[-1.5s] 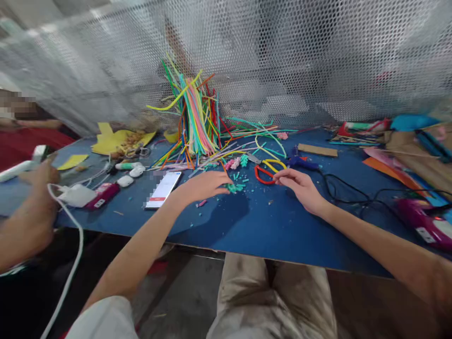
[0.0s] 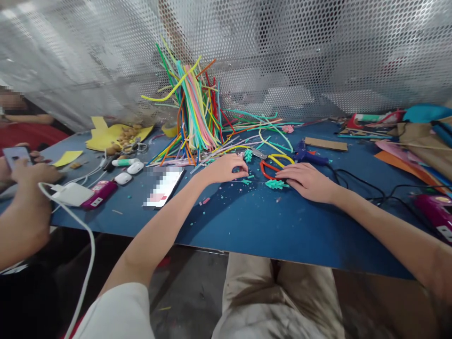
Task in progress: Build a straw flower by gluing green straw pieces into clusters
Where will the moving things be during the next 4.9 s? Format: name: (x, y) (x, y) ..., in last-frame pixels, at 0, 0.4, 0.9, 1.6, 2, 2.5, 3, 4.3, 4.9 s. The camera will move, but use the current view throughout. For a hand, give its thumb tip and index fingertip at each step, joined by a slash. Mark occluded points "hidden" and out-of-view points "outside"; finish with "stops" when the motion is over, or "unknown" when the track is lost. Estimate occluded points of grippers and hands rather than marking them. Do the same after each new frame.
green straw cluster: (276, 185) (276, 185) (276, 185) (276, 185) (276, 185) (276, 185) (278, 179) (285, 185) (284, 184)
blue hot glue gun: (307, 156) (307, 156) (307, 156) (307, 156) (312, 157) (334, 135) (332, 145) (306, 165) (311, 163)
left hand: (248, 174)/(247, 173) (245, 185)/(246, 180) (244, 181)/(245, 181) (261, 188)/(264, 189) (254, 174)/(256, 172) (279, 196)/(281, 181) (267, 179)/(271, 175) (272, 186)/(275, 183) (272, 184)/(273, 181)
right hand: (289, 181)/(276, 179) (291, 181)/(280, 177) (288, 184)/(284, 182) (313, 163)/(311, 149) (312, 164)/(318, 153) (325, 145)/(329, 140) (321, 157)/(320, 164) (288, 177)/(291, 173) (291, 172)/(295, 171)

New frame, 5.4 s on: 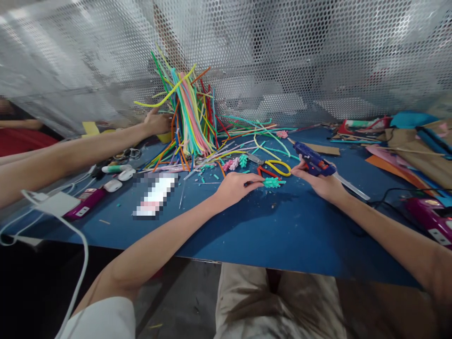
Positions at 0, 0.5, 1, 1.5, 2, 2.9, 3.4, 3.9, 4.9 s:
blue hot glue gun: (314, 160) (315, 162) (304, 173) (304, 174) (303, 173) (303, 179) (302, 176) (302, 178) (314, 174)
left hand: (263, 185)/(265, 182) (263, 185)/(264, 181) (266, 188)/(268, 184) (266, 189)/(269, 186) (267, 189)/(269, 183) (267, 191)/(267, 184) (267, 190)/(267, 183) (268, 193)/(269, 181) (264, 191)/(266, 185)
right hand: (293, 170)/(296, 169) (296, 171)/(298, 171) (288, 185)/(292, 183) (287, 185)/(290, 184) (287, 184)/(290, 185) (287, 186)/(288, 185) (287, 187)/(289, 182) (287, 188)/(288, 184) (311, 180)/(303, 189)

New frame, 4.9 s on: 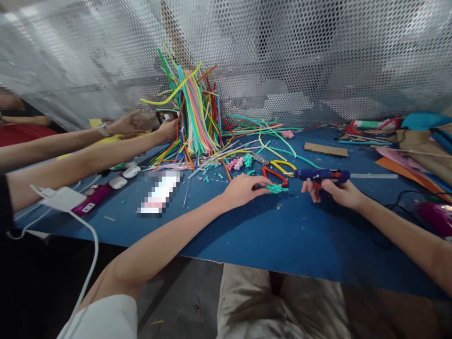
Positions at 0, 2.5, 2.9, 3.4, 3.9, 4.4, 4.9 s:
green straw cluster: (275, 188) (276, 189) (277, 190) (276, 189) (276, 186) (270, 181) (258, 170)
blue hot glue gun: (323, 175) (312, 191) (313, 191) (313, 191) (326, 190) (317, 168) (315, 171)
left hand: (269, 192)/(272, 186) (268, 187)/(272, 187) (269, 188)/(272, 187) (269, 188)/(272, 187) (267, 186)/(271, 185) (259, 188)/(261, 181) (250, 177)/(248, 176)
right hand: (320, 181)/(311, 190) (307, 201)/(319, 200) (307, 201)/(321, 201) (307, 201)/(318, 201) (315, 199)/(319, 195) (320, 175)/(323, 164) (323, 176)/(323, 158)

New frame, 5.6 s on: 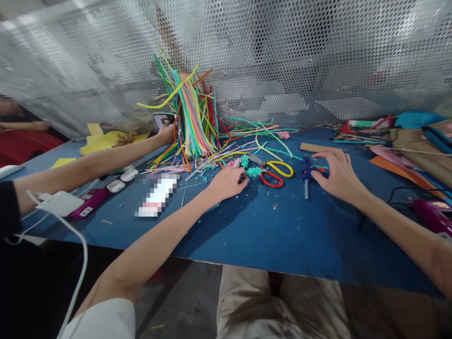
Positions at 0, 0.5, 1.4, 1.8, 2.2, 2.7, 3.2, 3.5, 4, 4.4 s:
green straw cluster: (254, 172) (254, 172) (254, 173) (254, 172) (254, 174) (241, 157) (251, 174) (258, 168) (283, 188) (287, 199)
short green straw piece: hidden hidden hidden hidden hidden hidden hidden hidden (299, 190) (303, 203)
left hand: (247, 180)/(244, 180) (246, 180)/(244, 181) (247, 181)/(245, 180) (246, 181)/(244, 181) (245, 180)/(243, 179) (236, 166)/(232, 168) (244, 180)/(241, 180) (250, 175)/(248, 172) (274, 191)/(272, 188) (274, 193)/(273, 191)
right hand: (314, 172)/(314, 158) (312, 171)/(312, 158) (310, 172)/(309, 160) (309, 173)/(307, 162) (308, 173)/(305, 163) (305, 174)/(302, 165) (303, 176)/(299, 166) (300, 178)/(296, 168) (284, 194)/(278, 189) (285, 194)/(281, 192)

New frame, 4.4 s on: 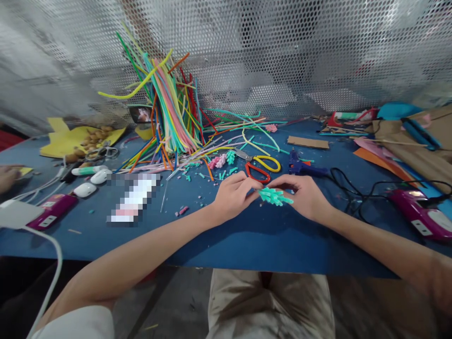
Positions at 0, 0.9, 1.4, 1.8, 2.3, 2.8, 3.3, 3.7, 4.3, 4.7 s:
green straw cluster: (273, 197) (265, 192) (265, 190) (264, 188) (268, 189) (268, 191) (269, 192) (269, 192) (268, 188) (271, 185)
short green straw piece: (288, 201) (286, 192) (283, 193) (283, 188) (279, 190) (277, 191) (278, 190) (280, 189) (281, 187) (283, 184)
left hand: (260, 191)/(259, 189) (264, 199)/(266, 180) (262, 197)/(263, 180) (260, 193)/(262, 182) (263, 195)/(263, 183) (264, 197)/(264, 184) (264, 198)/(266, 185) (264, 198)/(266, 186) (263, 195)/(263, 182) (266, 190)/(265, 180)
right hand: (270, 193)/(266, 190) (290, 189)/(287, 192) (287, 193)/(285, 195) (289, 188)/(287, 189) (285, 192)/(284, 193) (284, 191)/(284, 194) (282, 194)/(281, 193) (280, 194)/(282, 193) (296, 185)/(299, 185) (306, 194)/(306, 195)

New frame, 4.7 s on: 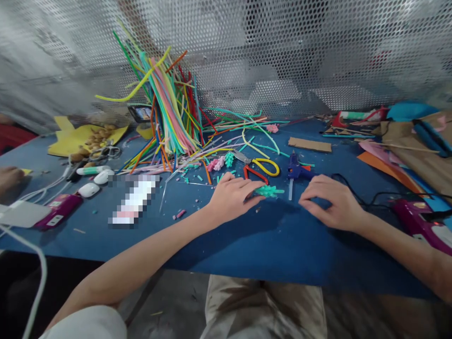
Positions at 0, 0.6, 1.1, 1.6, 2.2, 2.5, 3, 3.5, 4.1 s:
green straw cluster: (268, 191) (252, 196) (265, 196) (278, 190) stops
short green straw piece: (280, 191) (264, 197) (277, 198) (287, 191) (288, 193) hidden hidden hidden hidden
left hand: (263, 197)/(262, 186) (247, 200)/(251, 190) (260, 203)/(260, 191) (273, 196)/(270, 184) (272, 197)/(272, 187) (271, 197)/(273, 186) stops
right hand: (303, 203)/(303, 204) (304, 212)/(303, 217) (308, 193)/(306, 202) (299, 173)/(296, 172) (294, 198)/(291, 188) (291, 198)/(289, 193) (290, 196)/(290, 195) (292, 194)/(291, 195) (292, 193)/(289, 189)

